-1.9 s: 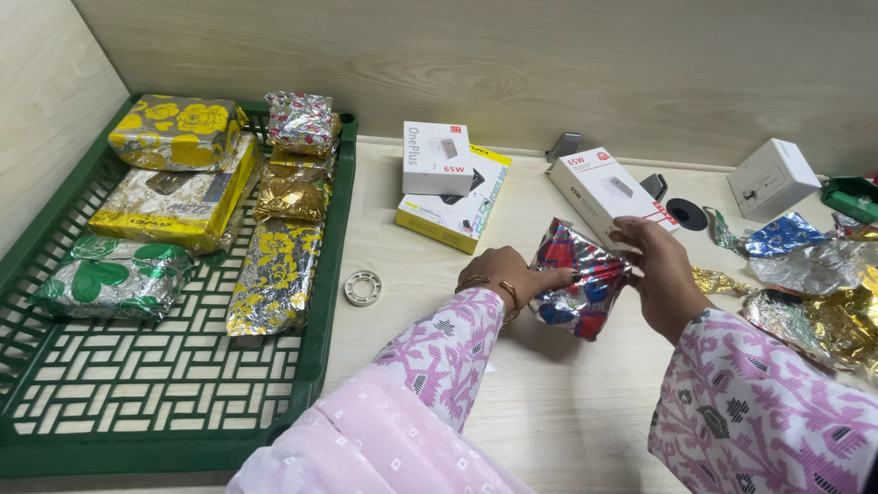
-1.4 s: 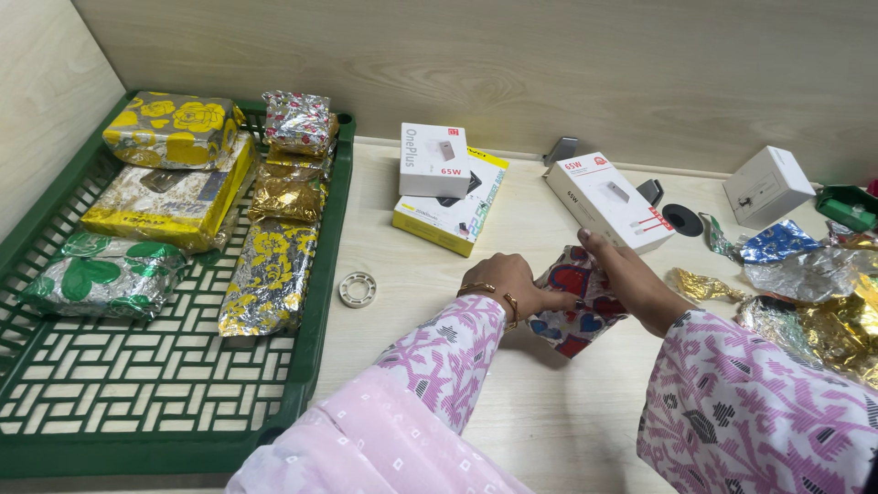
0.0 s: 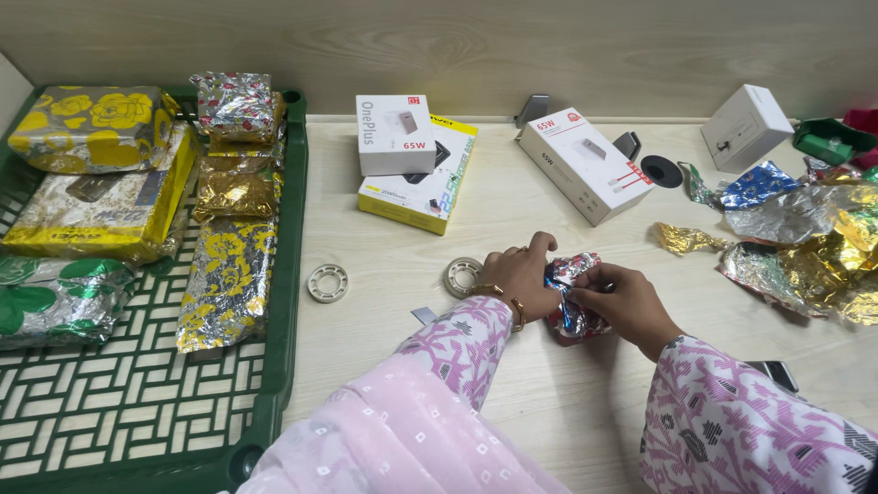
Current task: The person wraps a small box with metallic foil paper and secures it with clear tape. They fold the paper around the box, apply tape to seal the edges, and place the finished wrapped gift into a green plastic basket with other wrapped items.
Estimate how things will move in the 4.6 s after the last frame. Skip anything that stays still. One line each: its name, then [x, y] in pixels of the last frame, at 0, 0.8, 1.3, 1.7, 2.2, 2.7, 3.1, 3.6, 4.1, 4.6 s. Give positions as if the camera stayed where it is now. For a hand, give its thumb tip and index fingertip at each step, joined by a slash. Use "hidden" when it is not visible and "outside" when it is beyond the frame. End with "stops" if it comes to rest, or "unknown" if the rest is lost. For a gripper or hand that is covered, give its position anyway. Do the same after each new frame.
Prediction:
small box wrapped in red and blue patterned foil: [576, 298] [533, 299] [527, 304] [528, 307] [530, 307] [532, 310] [528, 306] [533, 313] stops
roll of clear tape: [464, 276] [464, 276] [464, 276] [464, 276] [464, 276] [464, 274] [464, 272] [465, 270] [467, 258] [512, 245]
left hand: [550, 297]/[547, 246] [511, 282]/[516, 272] [511, 275]/[514, 272] [508, 269]/[508, 271] [513, 271]/[513, 269] [520, 298]/[523, 274] [519, 281]/[514, 255] [402, 267]/[405, 254] [440, 271]/[423, 244] [488, 236]/[479, 237]
right hand: [575, 296]/[577, 293] [546, 272]/[540, 259] [541, 275]/[542, 272] [540, 277]/[539, 272] [533, 286]/[535, 274] [536, 282]/[539, 280] [531, 277]/[537, 269] [469, 286]/[469, 267] [469, 281]/[466, 267] [529, 247]/[520, 245]

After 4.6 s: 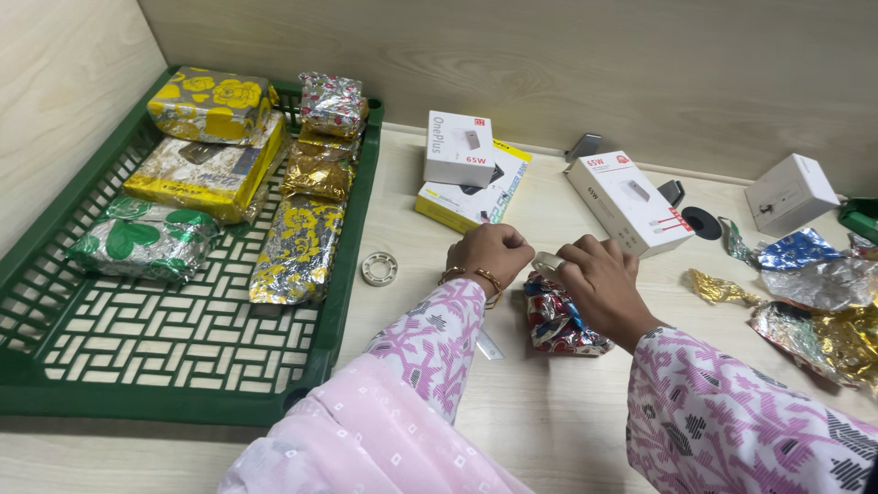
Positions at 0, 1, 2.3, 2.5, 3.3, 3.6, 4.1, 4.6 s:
small box wrapped in red and blue patterned foil: [564, 316] [564, 316] [574, 321] [573, 321] [571, 323] [571, 323] [569, 329] [572, 331]
roll of clear tape: [550, 268] [592, 299] [581, 274] [579, 280] [578, 288] [586, 296] hidden hidden
left hand: [532, 252]/[523, 252] [558, 297]/[544, 274] [543, 298]/[537, 292] [543, 294]/[546, 285] [550, 266]/[542, 272] [545, 257]/[538, 263] [539, 289]/[532, 295] [546, 296]/[527, 306]
right hand: [568, 268]/[559, 267] [594, 285]/[590, 299] [587, 256]/[572, 263] [595, 266]/[578, 276] [581, 271]/[570, 279] [584, 277]/[572, 285] [567, 291]/[581, 301] [575, 291]/[595, 288]

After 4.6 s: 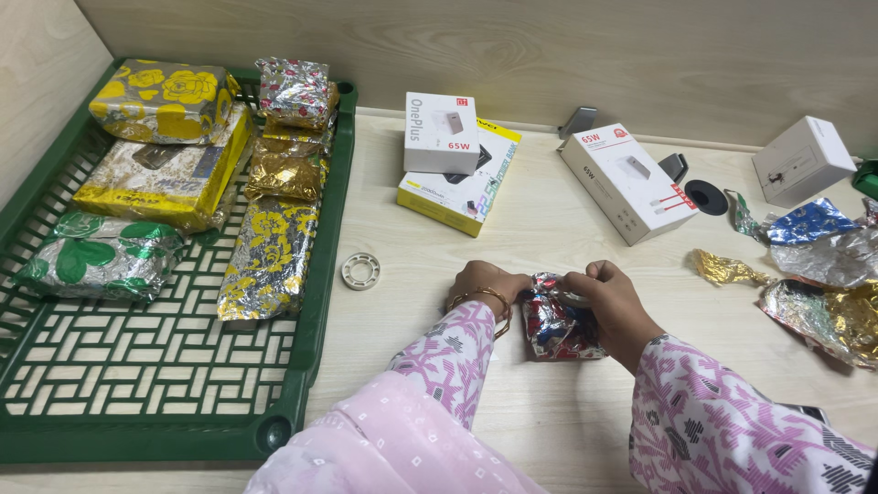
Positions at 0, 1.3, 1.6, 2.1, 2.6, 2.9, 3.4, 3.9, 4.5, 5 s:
small box wrapped in red and blue patterned foil: [562, 320] [563, 320] [565, 323] [573, 326] [568, 326] [571, 330] [572, 328] [561, 297] [551, 293] [552, 293]
roll of clear tape: hidden hidden [569, 294] [587, 292] [593, 313] [589, 312] [597, 306] [577, 278] [578, 278] [571, 276]
left hand: [534, 285]/[515, 296] [528, 274]/[521, 282] [536, 289]/[532, 285] [547, 312]/[550, 260] [541, 305]/[556, 283] [551, 304]/[569, 292] [548, 306]/[555, 307] [539, 312]/[537, 279] [537, 279]/[529, 271] [534, 291]/[529, 277]
right hand: [564, 278]/[585, 273] [563, 275]/[575, 275] [574, 277]/[568, 288] [585, 262]/[587, 289] [585, 280]/[586, 305] [583, 287]/[585, 311] [609, 280]/[595, 292] [589, 258]/[580, 274] [591, 254]/[576, 280] [583, 257]/[565, 277]

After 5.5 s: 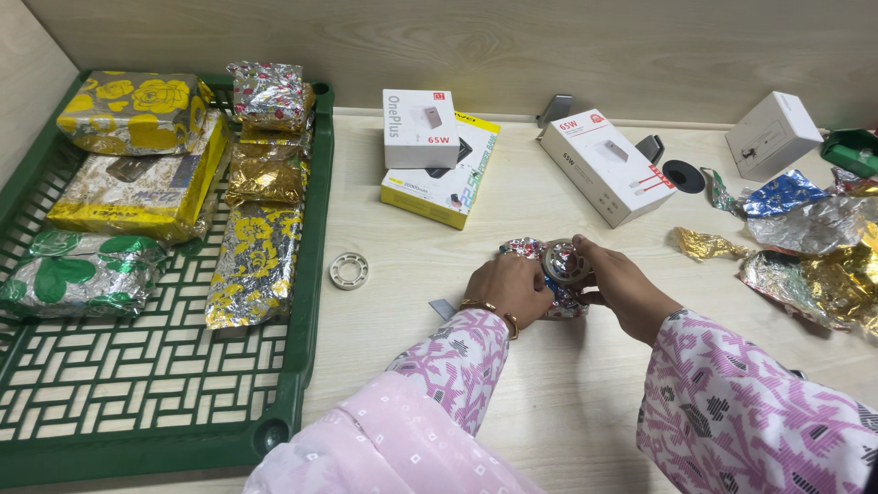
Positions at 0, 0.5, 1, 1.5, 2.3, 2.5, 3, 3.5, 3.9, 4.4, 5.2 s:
small box wrapped in red and blue patterned foil: [543, 280] [542, 282] [544, 278] [548, 279] [543, 279] [541, 280] [542, 278] [523, 246] stops
roll of clear tape: [565, 261] [554, 268] [556, 290] [553, 295] [555, 295] [554, 296] [565, 299] [561, 279] stops
left hand: [541, 294]/[535, 292] [534, 280]/[527, 267] [531, 263]/[525, 265] [544, 273]/[547, 276] [548, 277]/[553, 269] [544, 276]/[551, 269] [542, 290]/[548, 263] [528, 262]/[515, 244] [531, 263]/[510, 250] [422, 259]/[420, 234] [458, 320]/[449, 300]
right hand: [579, 238]/[558, 264] [568, 247]/[546, 268] [559, 265]/[541, 291] [554, 268]/[543, 306] [567, 264]/[546, 293] [568, 267]/[552, 295] [582, 276]/[567, 298] [569, 261]/[560, 275] [559, 265]/[550, 279] [590, 224]/[573, 248] [511, 299]/[518, 295]

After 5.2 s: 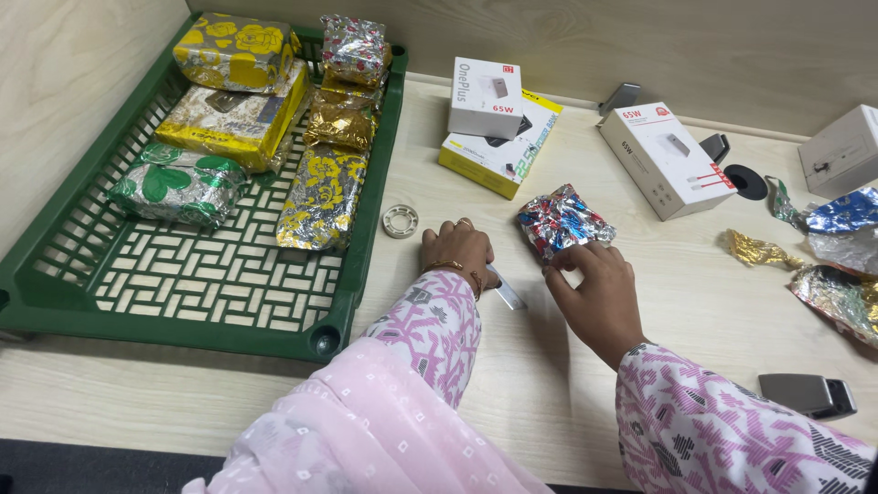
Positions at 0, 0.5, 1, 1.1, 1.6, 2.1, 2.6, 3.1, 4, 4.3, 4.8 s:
small box wrapped in red and blue patterned foil: [564, 225] [564, 225] [564, 225] [564, 225] [564, 225] [564, 225] [564, 225] [564, 225] [564, 228] [594, 209] [594, 209]
roll of clear tape: [602, 262] [602, 262] [602, 262] [602, 262] [602, 262] [602, 262] [602, 262] [602, 262] [602, 262] [603, 263] [576, 247]
metal cutter blade: [506, 291] [510, 287] [509, 288] [509, 288] [507, 288] [510, 290] [514, 290] [510, 288] [621, 221] [620, 231] [586, 250]
left hand: [494, 286]/[488, 267] [503, 285]/[494, 257] [504, 287]/[495, 259] [504, 287]/[495, 260] [500, 292]/[501, 250] [501, 294]/[501, 265] [500, 293]/[498, 276] [499, 298]/[514, 273] [567, 217]/[555, 218] [620, 261]/[585, 268] [576, 263]/[555, 252]
right hand: [549, 270]/[556, 268] [520, 316]/[537, 280] [524, 316]/[543, 286] [524, 316]/[545, 284] [522, 314]/[540, 282] [525, 314]/[547, 286] [515, 309]/[541, 283] [515, 305]/[539, 275] [622, 245]/[622, 239] [628, 249]/[617, 248] [604, 261]/[603, 265]

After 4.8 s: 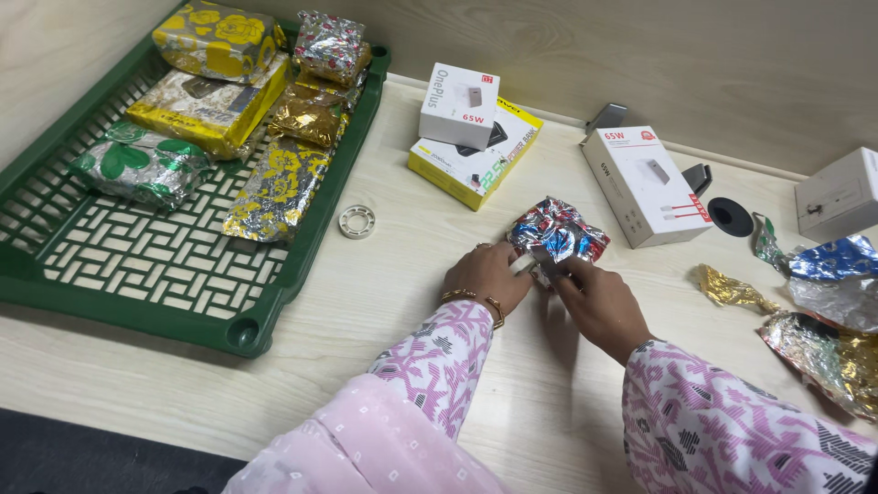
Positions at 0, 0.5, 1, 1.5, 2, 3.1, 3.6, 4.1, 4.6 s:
roll of clear tape: [527, 262] [518, 260] [503, 249] [514, 256] [573, 287] [559, 270] [549, 275] [552, 273] [538, 269]
metal cutter blade: [545, 266] [533, 276] [537, 276] [568, 267] [651, 294] [612, 257] [611, 247] [610, 237] [614, 240]
left hand: [530, 278]/[513, 265] [514, 265]/[504, 259] [507, 241]/[494, 237] [506, 241]/[508, 252] [561, 268]/[568, 278] [547, 250]/[551, 264] [538, 257]/[546, 273] [550, 239]/[557, 260] [542, 234]/[552, 254]
right hand: [561, 279]/[562, 283] [542, 291]/[543, 280] [553, 292]/[554, 285] [574, 273]/[562, 277] [654, 301]/[641, 303] [598, 271]/[586, 264] [582, 268]/[571, 268] [593, 247]/[587, 257] [609, 250]/[581, 254]

